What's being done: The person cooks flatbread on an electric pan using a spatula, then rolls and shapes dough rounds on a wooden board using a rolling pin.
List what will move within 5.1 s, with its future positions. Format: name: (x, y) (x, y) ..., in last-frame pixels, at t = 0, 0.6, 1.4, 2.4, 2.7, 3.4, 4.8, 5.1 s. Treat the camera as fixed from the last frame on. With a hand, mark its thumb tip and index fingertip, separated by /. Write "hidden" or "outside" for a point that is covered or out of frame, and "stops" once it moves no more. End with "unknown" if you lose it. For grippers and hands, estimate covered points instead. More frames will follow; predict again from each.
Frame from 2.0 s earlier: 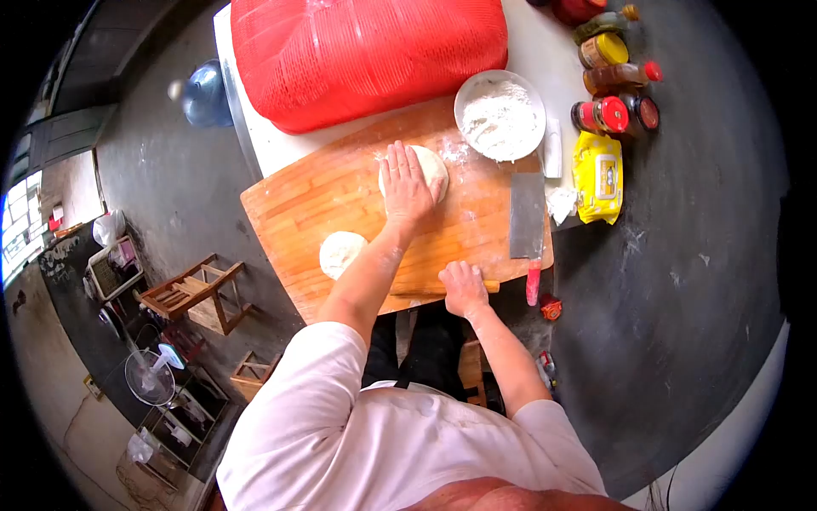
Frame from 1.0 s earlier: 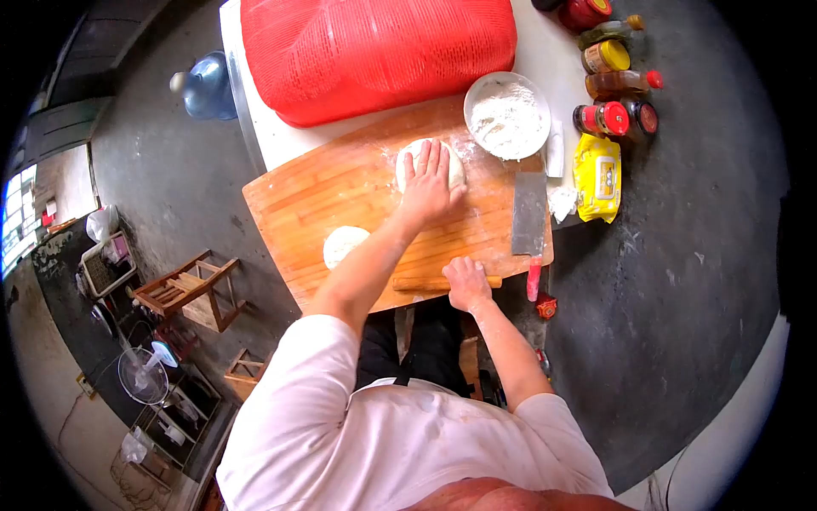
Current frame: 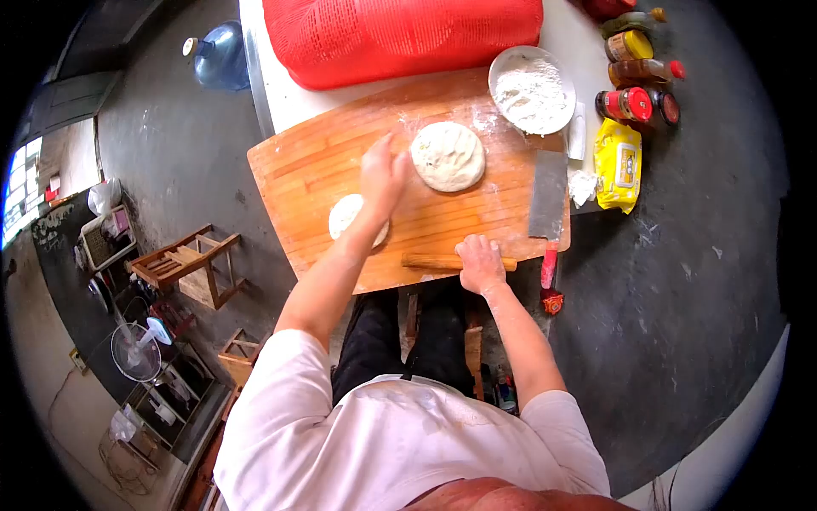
thick lumpy dough round: (447, 156) (448, 165) (459, 176) (441, 148) stops
smooth dough round: (351, 217) (351, 217) (351, 217) (362, 229) (376, 233) stops
wooden rolling pin: (456, 262) (455, 262) (455, 264) (451, 260) (449, 262) (380, 232) (398, 300) (385, 248)
left hand: (405, 153)/(391, 133) (420, 158)/(413, 157) (452, 166)/(449, 160) (352, 229)/(346, 204) (370, 233)/(370, 214) (359, 218)/(330, 199) (355, 248)/(359, 236) (366, 239)/(337, 221)
right hand: (467, 262)/(461, 253) (468, 263)/(460, 253) (468, 266)/(460, 252) (469, 266)/(459, 253) (468, 267)/(459, 256) (386, 231)/(380, 204) (426, 296)/(415, 294) (401, 248)/(398, 228)

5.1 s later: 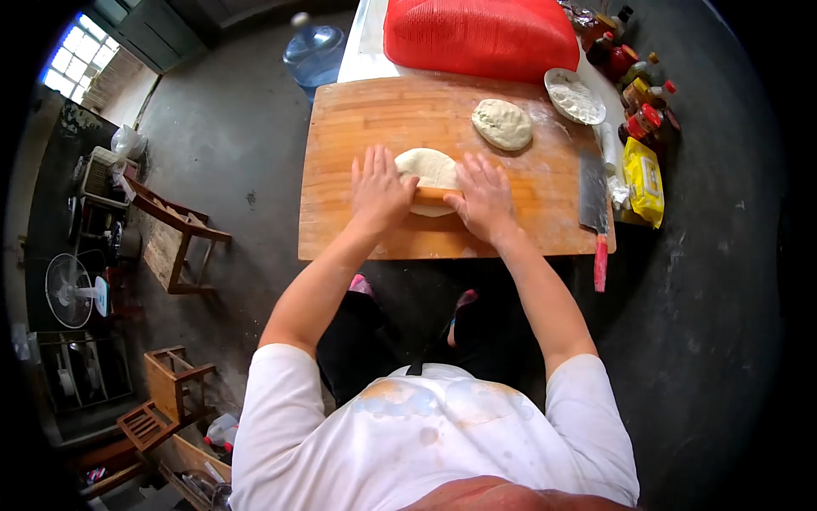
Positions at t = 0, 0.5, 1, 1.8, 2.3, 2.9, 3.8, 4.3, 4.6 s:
wooden rolling pin: (431, 197) (427, 191) (436, 262) (437, 208) (436, 188) (436, 265) (440, 216) (437, 204) (438, 228)
left hand: (413, 180)/(386, 155) (408, 190)/(385, 157) (414, 154)/(400, 140) (407, 192)/(383, 163) (414, 176)/(391, 144) (417, 153)/(403, 139) (408, 202)/(384, 175) (415, 193)/(389, 161) (413, 245)/(394, 211)
right hand: (453, 196)/(456, 167) (444, 203)/(460, 164) (475, 271)/(466, 253) (462, 215)/(465, 187) (454, 195)/(473, 152) (473, 277)/(470, 260) (472, 225)/(475, 205) (458, 213)/(477, 171) (471, 241)/(476, 211)

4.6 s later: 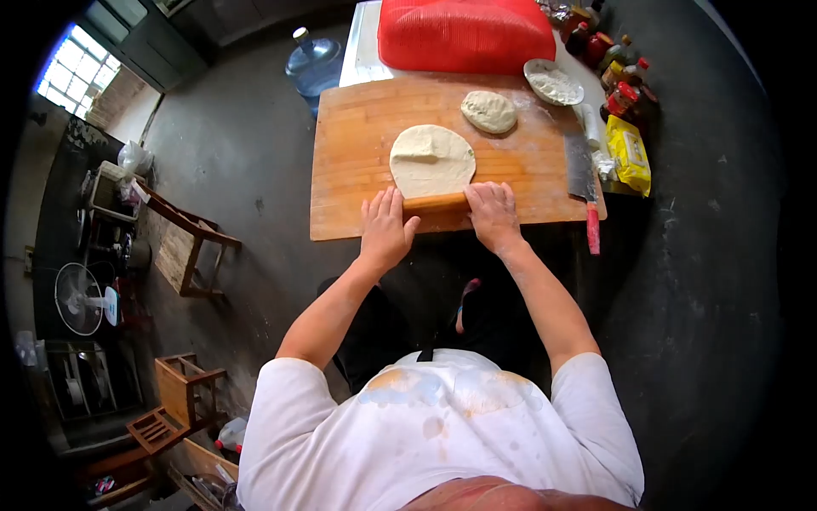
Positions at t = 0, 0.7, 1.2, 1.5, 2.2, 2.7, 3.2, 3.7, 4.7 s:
smooth dough round: (431, 162) (449, 149) (428, 160) (428, 160) (428, 160) (431, 163) (445, 152) (430, 171) (430, 171)
wooden rolling pin: (437, 203) (436, 261) (434, 196) (428, 165) (426, 157) (431, 187) (412, 254) (430, 188) (436, 188)
left hand: (415, 220)/(396, 190) (439, 122)/(435, 119) (401, 181)/(376, 162) (402, 121)/(372, 104) (406, 133)/(385, 118) (419, 135)/(410, 134) (397, 118)/(400, 127) (405, 161)/(381, 141) (400, 184)/(379, 164)
right hand: (468, 214)/(469, 185) (466, 275)/(465, 253) (465, 207)/(464, 184) (446, 136)/(461, 107) (444, 147)/(460, 122) (454, 202)/(450, 177) (445, 262)/(438, 241) (462, 196)/(461, 175) (472, 204)/(471, 180)

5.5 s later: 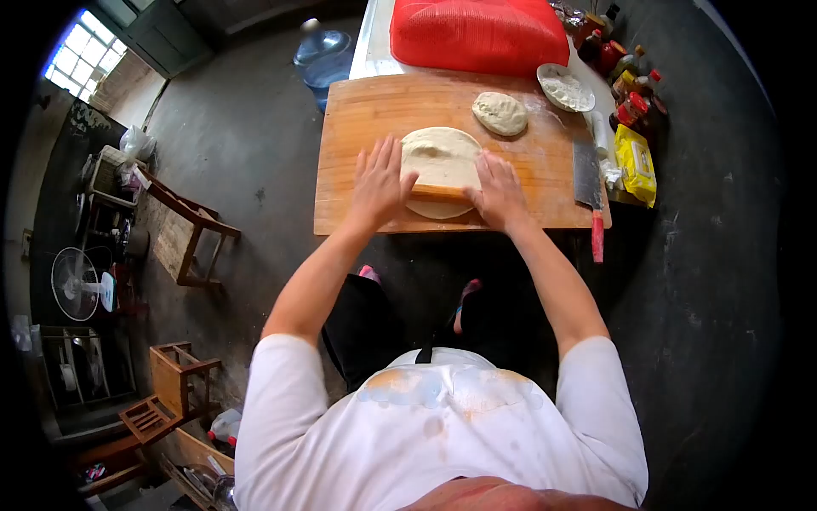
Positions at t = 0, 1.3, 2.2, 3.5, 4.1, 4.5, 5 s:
smooth dough round: (440, 171) (445, 168) (419, 151) (420, 154) (420, 154) (422, 154) (435, 161)
wooden rolling pin: (437, 193) (423, 278) (427, 225) (428, 203) (420, 138) (421, 211) (414, 257)
left hand: (416, 174)/(395, 141) (402, 137)/(401, 143) (399, 123)/(394, 124) (407, 221)/(389, 187) (409, 108)/(399, 96) (414, 118)/(407, 111) (393, 131)/(396, 136)
right hand: (465, 191)/(479, 158) (455, 289)/(448, 270) (466, 233)/(454, 212) (467, 211)/(456, 189) (430, 113)/(443, 89) (457, 223)/(449, 200) (445, 269)/(438, 248)

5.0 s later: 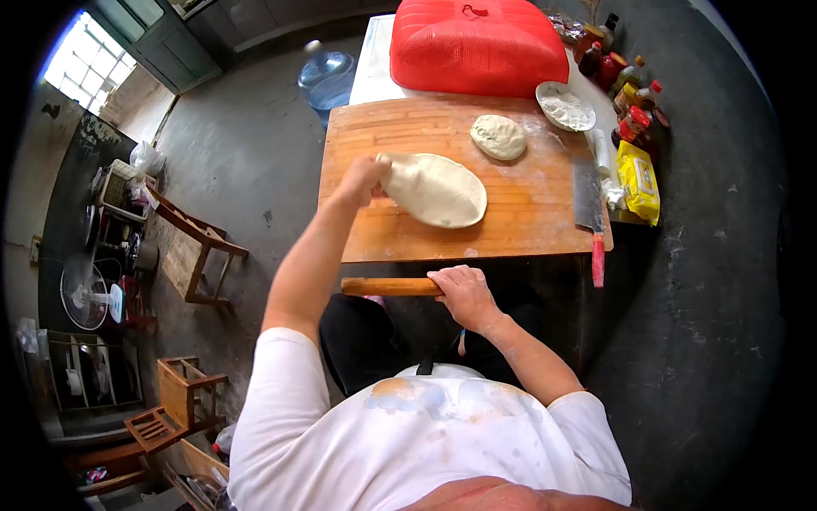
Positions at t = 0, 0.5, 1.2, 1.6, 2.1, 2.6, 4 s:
wooden rolling pin: (410, 286) (411, 294) (427, 210) (432, 217) (433, 249) (430, 162) (422, 288)
left hand: (390, 160)/(393, 164) (388, 195)/(392, 204) (403, 183)/(379, 161) (411, 204)/(385, 179) (405, 275)/(393, 240) (413, 129)/(402, 125) (409, 147)/(407, 145)
right hand: (441, 298)/(433, 277) (441, 302)/(431, 282) (452, 205)/(457, 174) (453, 220)/(464, 185) (471, 254)/(462, 234) (441, 136)/(455, 110) (450, 305)/(442, 285)

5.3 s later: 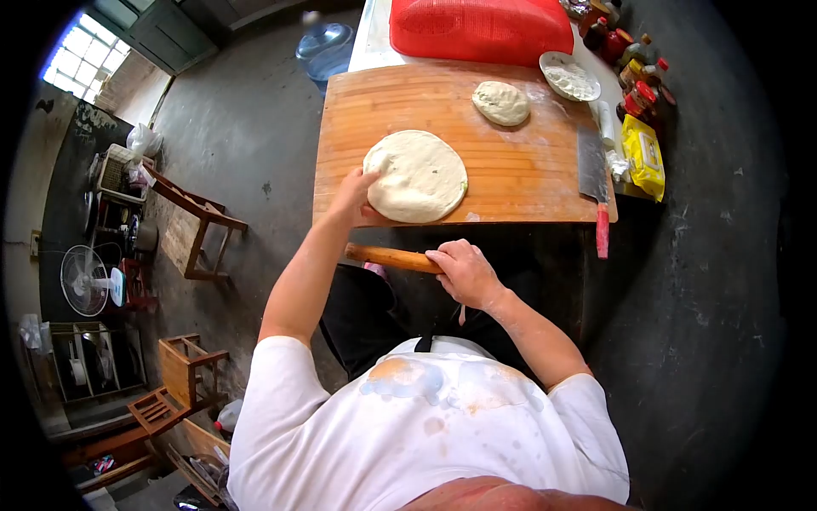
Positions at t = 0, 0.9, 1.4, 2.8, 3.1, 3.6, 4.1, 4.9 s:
smooth dough round: (416, 176) (442, 162) (442, 162) (438, 171) (443, 167) (442, 149) (413, 157) (410, 156)
wooden rolling pin: (411, 261) (433, 209) (447, 185) (445, 143) (430, 199) (422, 247) (420, 254) (413, 245)
left hand: (379, 176)/(378, 168) (405, 179)/(389, 156) (424, 156)/(401, 131) (448, 111)/(438, 104) (445, 129)/(439, 117) (450, 109)/(451, 107) (374, 138)/(375, 145) (381, 110)/(389, 120)
right hand: (444, 274)/(432, 256) (471, 229)/(464, 205) (471, 184)/(486, 147) (467, 164)/(468, 137) (465, 210)/(454, 194) (456, 256)/(448, 236) (452, 263)/(443, 245) (447, 255)/(436, 234)

